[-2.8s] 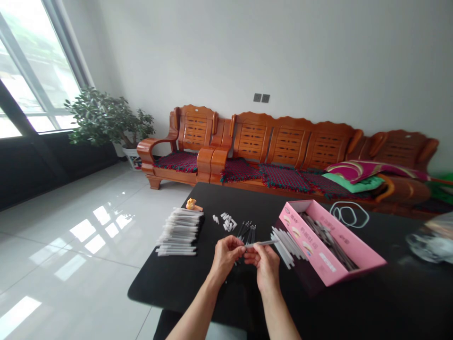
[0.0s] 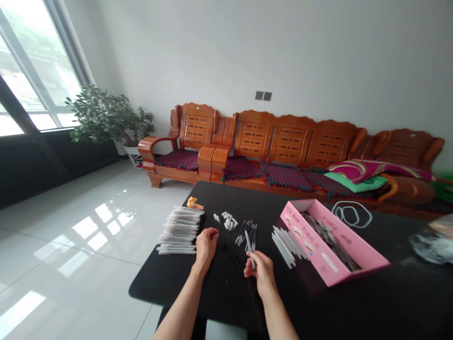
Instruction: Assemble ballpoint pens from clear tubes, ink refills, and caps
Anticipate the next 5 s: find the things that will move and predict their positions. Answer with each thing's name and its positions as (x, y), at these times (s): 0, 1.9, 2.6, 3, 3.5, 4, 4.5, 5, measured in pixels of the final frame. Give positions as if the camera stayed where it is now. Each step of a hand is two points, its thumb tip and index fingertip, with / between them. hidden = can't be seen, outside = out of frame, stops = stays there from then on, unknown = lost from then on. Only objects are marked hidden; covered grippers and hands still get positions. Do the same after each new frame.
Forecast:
translucent pen barrel: (250, 248) (235, 244) (235, 246) (234, 245) (179, 217) (183, 218) hidden hidden
translucent pen barrel: hidden hidden hidden hidden hidden hidden (280, 245) (267, 247)
left hand: (216, 235)/(219, 233) (230, 229)/(232, 231) (227, 228)/(230, 228) (230, 230)/(230, 228) (170, 215)/(169, 215) (172, 219)/(169, 216) (204, 231)/(207, 225) (211, 240)/(215, 235)
right hand: (250, 250)/(248, 253) (241, 250)/(241, 259) (238, 245)/(235, 256) (240, 244)/(236, 254) (253, 251)/(250, 257) (276, 251)/(274, 254) (283, 255)/(283, 257) (264, 249)/(265, 256)

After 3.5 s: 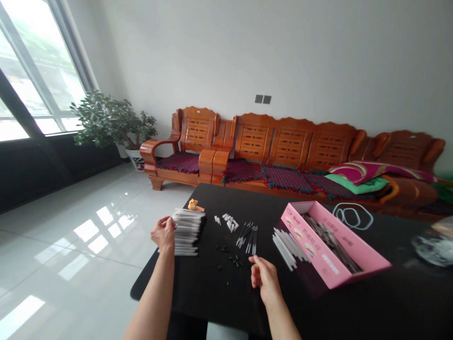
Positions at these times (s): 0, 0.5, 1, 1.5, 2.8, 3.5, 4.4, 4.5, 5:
translucent pen barrel: hidden hidden (280, 247) (267, 249) (271, 251) (277, 241) (271, 243) (270, 244) (265, 247)
ink refill: hidden hidden hidden hidden (242, 235) (253, 247) hidden hidden hidden
left hand: (171, 217)/(170, 217) (173, 221)/(171, 218) (205, 233)/(207, 227) (212, 242)/(216, 237) (234, 243)/(236, 247) (234, 256)/(237, 258) (216, 241)/(220, 239) (215, 245)/(220, 241) (223, 244)/(225, 242)
right hand: (253, 253)/(251, 259) (277, 253)/(275, 256) (284, 258)/(284, 259) (265, 251)/(266, 258) (268, 251)/(268, 254) (274, 238)/(276, 240) (267, 244)/(268, 242) (267, 245)/(268, 243) (261, 246)/(262, 245)

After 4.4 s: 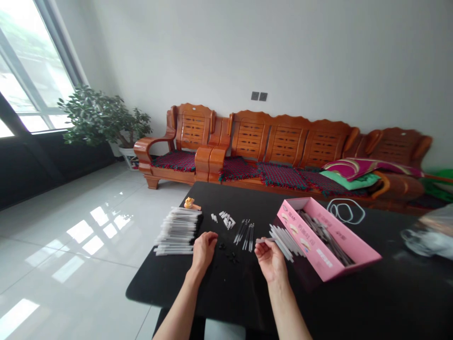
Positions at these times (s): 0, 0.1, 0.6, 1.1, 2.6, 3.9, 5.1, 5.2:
translucent pen barrel: (267, 240) (266, 241) (261, 244) (258, 241) (257, 240) (257, 241) (257, 246) (256, 249)
small black pen tip: hidden hidden (219, 240) (239, 244) (239, 243) (238, 244) hidden hidden
left hand: (212, 239)/(217, 237) (212, 243)/(217, 239) (220, 241)/(222, 240) (239, 244)/(237, 244) (240, 239)/(238, 250) (239, 240)/(238, 247) (227, 235)/(227, 233) (220, 230)/(220, 223)
right hand: (263, 240)/(264, 239) (263, 241)/(264, 239) (258, 243)/(258, 242) (253, 240)/(255, 239) (251, 238)/(252, 240) (250, 239)/(251, 241) (249, 244)/(250, 248) (249, 246)/(250, 250)

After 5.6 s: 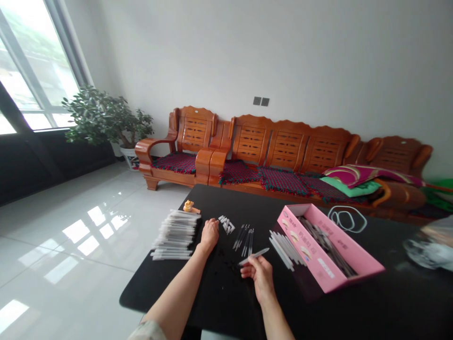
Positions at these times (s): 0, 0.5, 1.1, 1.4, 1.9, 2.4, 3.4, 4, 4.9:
translucent pen barrel: (255, 256) (255, 260) (230, 246) (230, 248) (230, 249) (229, 249) (168, 236) (174, 228) hidden
translucent pen barrel: hidden hidden hidden hidden hidden hidden hidden (272, 254) (260, 255)
small white pen cap: (214, 221) (223, 236) (221, 234) (222, 237) (224, 237) (224, 235) hidden hidden hidden
left hand: (216, 228)/(220, 224) (220, 237)/(221, 231) (224, 237)/(223, 228) (225, 238)/(224, 230) (225, 231)/(228, 231) (225, 231)/(228, 230) (157, 234)/(155, 232) (164, 231)/(163, 223) (234, 246)/(234, 247)
right hand: (248, 255)/(250, 258) (249, 258)/(251, 260) (237, 257)/(233, 262) (237, 257)/(233, 263) (233, 256)/(231, 267) (234, 251)/(230, 263) (262, 255)/(260, 258) (274, 261)/(276, 265) (259, 254)/(259, 261)

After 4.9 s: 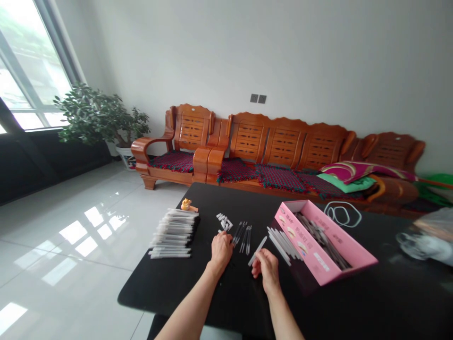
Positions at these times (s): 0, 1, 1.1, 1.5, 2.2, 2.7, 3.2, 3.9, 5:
translucent pen barrel: (258, 251) (266, 243) (271, 239) (272, 237) (265, 241) (262, 247) (256, 250) (254, 242) (254, 244)
ink refill: (236, 233) (234, 238) (237, 237) (243, 239) (250, 243) hidden hidden hidden hidden
small black pen tip: hidden hidden hidden hidden hidden hidden (216, 242) (234, 244) (235, 244)
left hand: (232, 243)/(233, 244) (224, 240)/(224, 241) (225, 240)/(224, 240) (227, 242)/(226, 242) (234, 244)/(234, 244) (214, 242)/(217, 238) (217, 243)/(219, 241) (236, 243)/(235, 243) (239, 245)/(235, 246)
right hand: (257, 250)/(256, 257) (266, 241)/(267, 243) (270, 238)/(271, 240) (272, 235)/(272, 237) (260, 239)/(260, 241) (261, 248)/(262, 247) (254, 250)/(254, 249) (249, 242)/(251, 242) (248, 243)/(250, 243)

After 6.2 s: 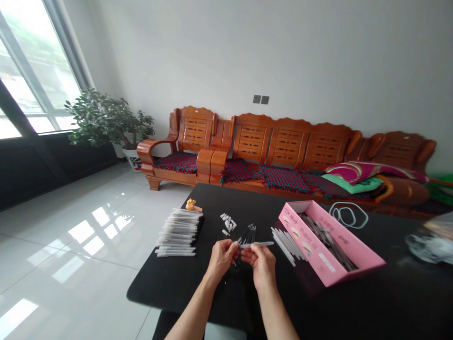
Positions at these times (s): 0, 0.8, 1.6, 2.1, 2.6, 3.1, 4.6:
translucent pen barrel: (257, 245) (262, 248) (236, 243) (232, 247) (231, 247) (232, 245) hidden
left hand: (239, 241)/(237, 253) (227, 235)/(228, 227) (225, 233)/(227, 233) (226, 233)/(229, 233) (223, 228)/(228, 234) (224, 228)/(229, 231) (190, 229)/(192, 223)
right hand: (251, 244)/(252, 244) (256, 247)/(258, 247) (243, 248)/(238, 251) (239, 252)/(235, 255) (234, 250)/(233, 263) (235, 244)/(233, 256) (286, 254)/(287, 250)

